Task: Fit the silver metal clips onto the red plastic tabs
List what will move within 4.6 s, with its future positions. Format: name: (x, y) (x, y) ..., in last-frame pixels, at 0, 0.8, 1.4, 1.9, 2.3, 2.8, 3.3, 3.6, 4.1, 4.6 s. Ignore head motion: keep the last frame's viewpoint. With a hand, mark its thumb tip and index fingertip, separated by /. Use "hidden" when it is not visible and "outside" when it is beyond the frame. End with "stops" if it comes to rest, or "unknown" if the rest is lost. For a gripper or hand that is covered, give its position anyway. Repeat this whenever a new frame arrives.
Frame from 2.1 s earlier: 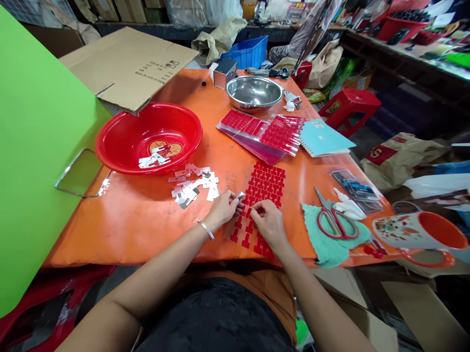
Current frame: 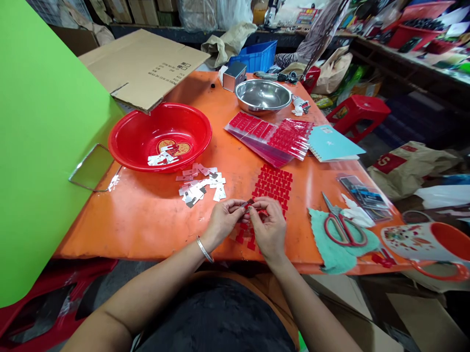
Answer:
silver metal clip: hidden hidden hidden hidden hidden hidden (233, 204) (255, 204) (255, 204) (260, 207)
left hand: (251, 208)/(252, 206) (254, 209)/(255, 207) (249, 210)/(251, 208) (152, 151)/(161, 146) (182, 178)/(185, 181) (182, 194)/(182, 194) (235, 208)/(230, 206) (258, 207)/(256, 208) (256, 206)/(256, 206) (263, 215)/(264, 208)
right hand: (253, 207)/(252, 207) (255, 203)/(257, 205) (247, 200)/(246, 206) (229, 209)/(228, 209) (226, 214)/(224, 216) (236, 236)/(232, 237) (271, 216)/(268, 218) (269, 215)/(267, 216) (272, 215)/(270, 219) (266, 210)/(273, 211)

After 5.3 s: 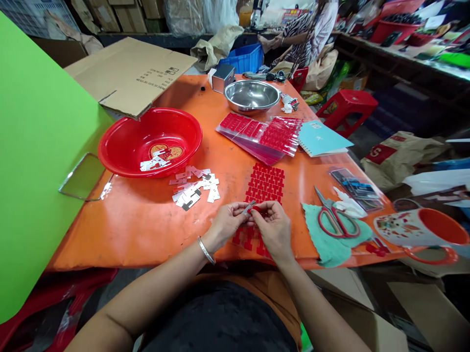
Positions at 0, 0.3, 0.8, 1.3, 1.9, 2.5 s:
silver metal clip: (248, 207) (249, 208) (249, 206) (250, 209) (248, 208) (197, 176)
red plastic tab: (253, 207) (255, 208) (253, 205) (252, 209) (250, 208) (201, 174)
left hand: (258, 213)/(257, 209) (258, 213)/(257, 209) (254, 210)/(255, 208) (254, 211)/(255, 209) (252, 212)/(256, 210) (193, 181)/(200, 176)
right hand: (252, 207)/(258, 208) (253, 209)/(258, 208) (253, 210)/(255, 210) (258, 205)/(259, 207) (254, 204)/(263, 202) (232, 203)/(229, 199)

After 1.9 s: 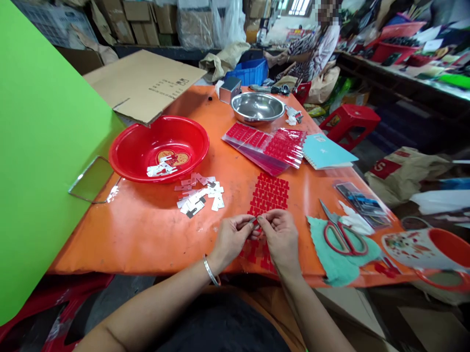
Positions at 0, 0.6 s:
silver metal clip: (254, 220) (205, 184)
red plastic tab: (256, 220) (209, 183)
left hand: (259, 224)/(263, 222) (201, 189)/(208, 184)
right hand: (261, 215)/(270, 214) (239, 213)/(235, 209)

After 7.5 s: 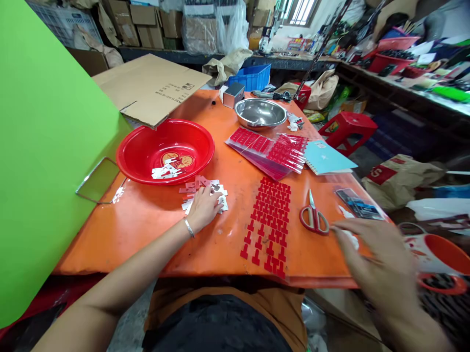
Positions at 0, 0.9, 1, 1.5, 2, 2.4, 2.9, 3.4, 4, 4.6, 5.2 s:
silver metal clip: hidden hidden hidden hidden hidden hidden hidden hidden (204, 191) (245, 233) (248, 234)
red plastic tab: hidden hidden hidden hidden hidden hidden (289, 234) (279, 236) (269, 239) (258, 237) (255, 237)
left hand: (221, 204)/(221, 197) (220, 186)/(219, 184) (219, 189)/(218, 187) (234, 229)/(237, 215) (273, 244)/(276, 233) (274, 244)/(276, 230) (275, 247)/(277, 232) (213, 196)/(215, 198) (204, 190)/(203, 191) (254, 240)/(253, 235) (261, 243)/(261, 238)

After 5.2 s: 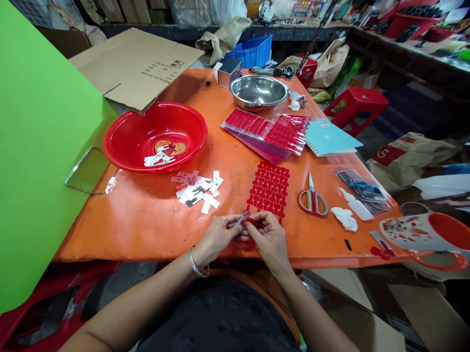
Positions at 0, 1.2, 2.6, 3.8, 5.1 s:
silver metal clip: (242, 219) (242, 220) (248, 219) (212, 184) hidden
red plastic tab: (249, 221) (247, 221) (250, 218) (216, 184) hidden
left hand: (254, 226)/(255, 222) (253, 226)/(255, 221) (253, 221)/(256, 221) (210, 192)/(216, 187) (217, 208)/(221, 212)
right hand: (246, 221)/(252, 220) (246, 221)/(251, 221) (253, 214)/(255, 217) (244, 214)/(239, 216) (222, 226)/(218, 219)

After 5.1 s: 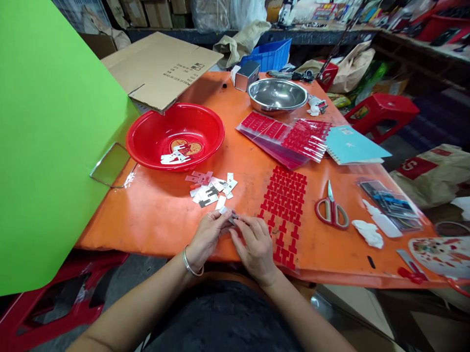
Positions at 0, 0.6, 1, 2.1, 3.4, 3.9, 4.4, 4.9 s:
silver metal clip: (230, 218) (248, 236) (248, 218) (260, 192) (260, 208) (261, 206) (264, 210) (266, 210)
left hand: (234, 210)/(236, 215) (247, 235)/(247, 235) (255, 217)/(250, 218) (263, 195)/(264, 193) (272, 218)/(270, 211) (268, 213)/(271, 210) (275, 214)/(273, 214) (275, 215)/(275, 214)
right hand: (237, 229)/(233, 222) (255, 232)/(250, 236) (283, 210)/(280, 211) (282, 201)/(282, 203) (265, 211)/(269, 211) (268, 211)/(269, 211) (272, 207)/(274, 209) (272, 206)/(284, 205)

